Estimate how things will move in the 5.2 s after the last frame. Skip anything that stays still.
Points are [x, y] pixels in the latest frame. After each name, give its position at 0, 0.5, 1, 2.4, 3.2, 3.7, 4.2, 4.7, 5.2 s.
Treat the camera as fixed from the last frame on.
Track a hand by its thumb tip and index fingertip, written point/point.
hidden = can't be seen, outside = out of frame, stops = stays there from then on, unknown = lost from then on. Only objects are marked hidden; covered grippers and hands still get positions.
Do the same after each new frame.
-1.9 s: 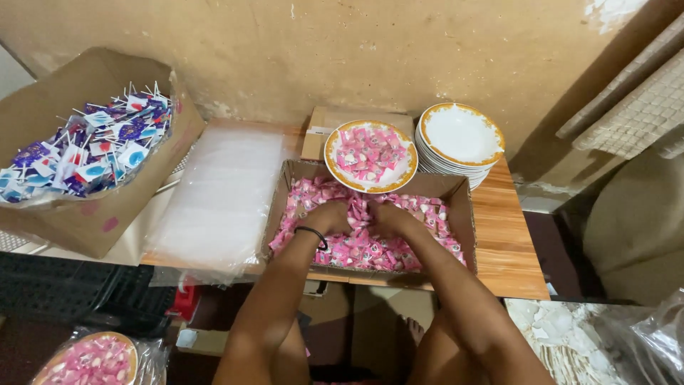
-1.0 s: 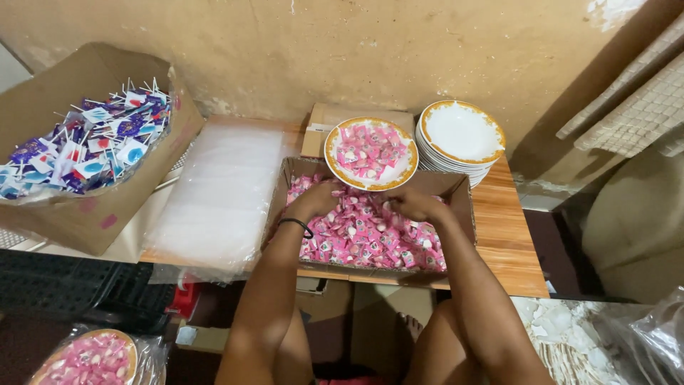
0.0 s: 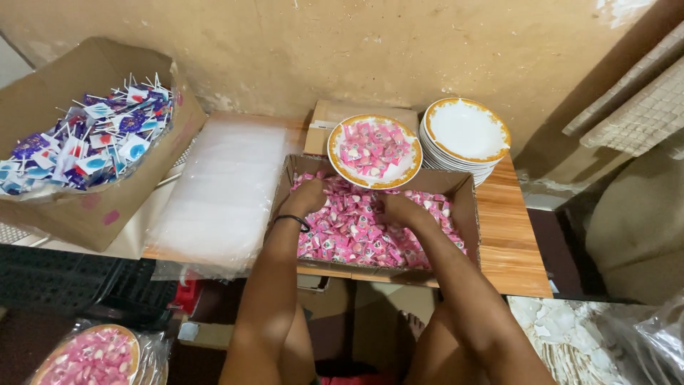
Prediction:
left hand: [323, 198]/[318, 196] [314, 197]/[316, 195] [319, 194]/[321, 187] [357, 171]/[354, 163] [363, 180]/[360, 165] [369, 187]/[374, 173] [368, 181]/[368, 173] [365, 180]/[369, 167] [313, 187]/[308, 183]
right hand: [380, 224]/[378, 213] [386, 213]/[374, 207] [390, 170]/[388, 156] [388, 180]/[387, 165] [392, 177]/[389, 165] [387, 181]/[383, 170] [386, 183]/[385, 167] [390, 179]/[389, 165] [411, 219]/[418, 214]

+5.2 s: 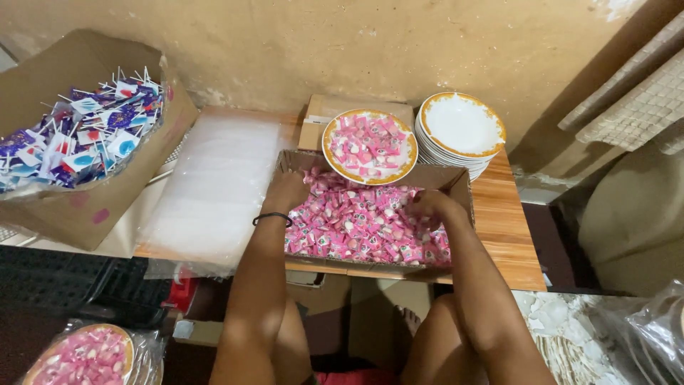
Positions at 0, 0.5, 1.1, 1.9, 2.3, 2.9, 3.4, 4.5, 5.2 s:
left hand: [307, 185]/[302, 181] [345, 224]/[343, 202] [330, 191]/[334, 182] [318, 192]/[328, 188] [311, 202]/[319, 200] [314, 204]/[313, 207] [302, 190]/[306, 189] [352, 166]/[357, 161] [365, 177]/[353, 168]
right hand: [407, 216]/[413, 211] [373, 219]/[369, 202] [378, 208]/[375, 205] [380, 206]/[370, 205] [387, 199]/[373, 200] [397, 174]/[390, 148] [390, 177]/[381, 170] [385, 175]/[384, 156] [383, 176]/[382, 162]

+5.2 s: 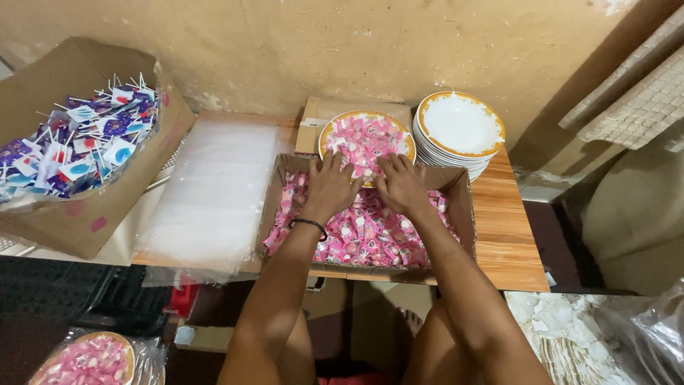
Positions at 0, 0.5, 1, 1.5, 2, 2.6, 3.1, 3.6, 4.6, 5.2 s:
pink wrapped candy: hidden hidden hidden hidden hidden [386, 194] [406, 152] [383, 168] hidden hidden
left hand: [361, 177]/[349, 168] [317, 165]/[312, 162] [333, 214]/[324, 212] [323, 207]/[317, 210] [311, 198]/[306, 199] [300, 193]/[301, 192] [304, 194]/[308, 185] [301, 194]/[300, 192] [337, 168]/[342, 159] [355, 183]/[356, 172]
right hand: [379, 175]/[378, 162] [416, 174]/[424, 173] [374, 213]/[378, 203] [381, 212]/[381, 207] [384, 212]/[382, 208] [391, 199]/[392, 202] [406, 161]/[406, 154] [386, 175]/[379, 161] [388, 174]/[386, 156] [386, 174]/[383, 166]

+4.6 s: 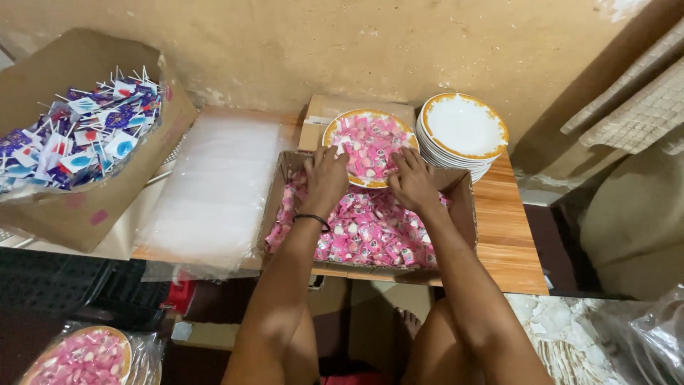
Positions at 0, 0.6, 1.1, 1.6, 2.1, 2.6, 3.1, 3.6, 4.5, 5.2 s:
left hand: [342, 169]/[347, 159] [359, 184]/[361, 173] [357, 179]/[351, 159] [361, 181]/[357, 180] [358, 181]/[353, 165] [355, 179]/[350, 159] [340, 167]/[338, 151] [324, 213]/[312, 195] [320, 192]/[313, 191] [312, 193]/[308, 185]
right hand: [393, 175]/[391, 157] [390, 175]/[388, 167] [392, 175]/[391, 158] [400, 175]/[394, 171] [396, 178]/[390, 160] [390, 180]/[387, 163] [426, 164]/[425, 156] [398, 212]/[409, 208] [391, 202]/[390, 201] [397, 205]/[398, 202]

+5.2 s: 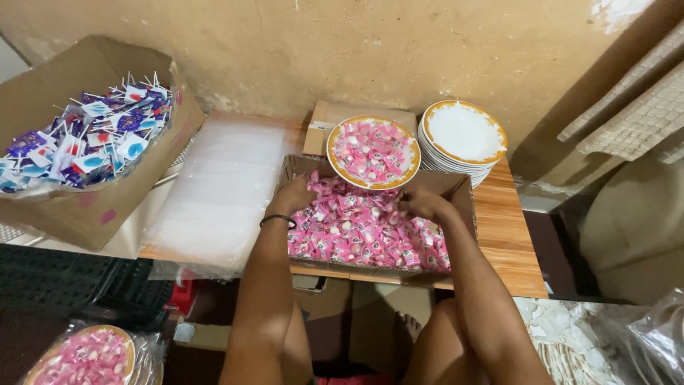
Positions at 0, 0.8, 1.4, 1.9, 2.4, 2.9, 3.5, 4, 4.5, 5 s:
left hand: [315, 196]/[311, 187] [309, 192]/[305, 186] [306, 190]/[313, 188] [308, 175]/[311, 172] [336, 159]/[340, 150] [373, 171]/[366, 143] [371, 186]/[368, 168] [376, 184]/[365, 165] [318, 183]/[316, 178] [328, 204]/[328, 200]
right hand: [398, 207]/[400, 205] [393, 210]/[390, 210] [406, 168]/[396, 156] [399, 176]/[393, 157] [389, 181]/[390, 161] [392, 182]/[391, 162] [390, 181]/[390, 165] [388, 179]/[391, 166] [418, 182]/[423, 179] [388, 217]/[390, 212]

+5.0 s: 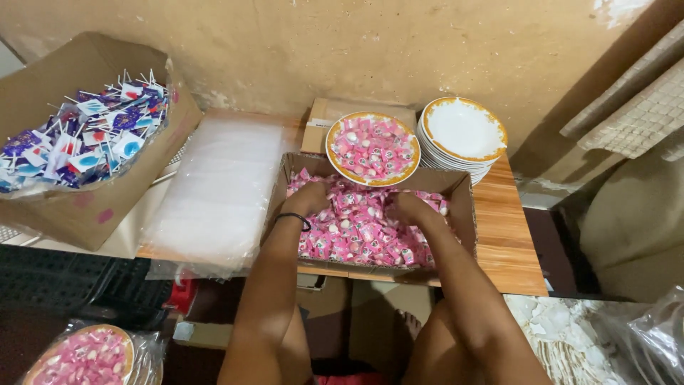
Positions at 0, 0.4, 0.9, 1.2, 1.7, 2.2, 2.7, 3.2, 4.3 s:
left hand: [327, 203]/[327, 199] [321, 199]/[326, 197] [310, 202]/[314, 200] [306, 209]/[311, 205] [316, 204]/[316, 207] [314, 206]/[311, 204] [315, 211]/[312, 205] [313, 200]/[311, 203] [323, 152]/[320, 140]
right hand: [388, 215]/[389, 211] [395, 206]/[391, 199] [404, 195]/[403, 194] [411, 191]/[410, 193] [416, 160]/[418, 156] [403, 170]/[394, 159] [375, 182]/[372, 169] [382, 179]/[379, 165] [382, 174]/[388, 162]

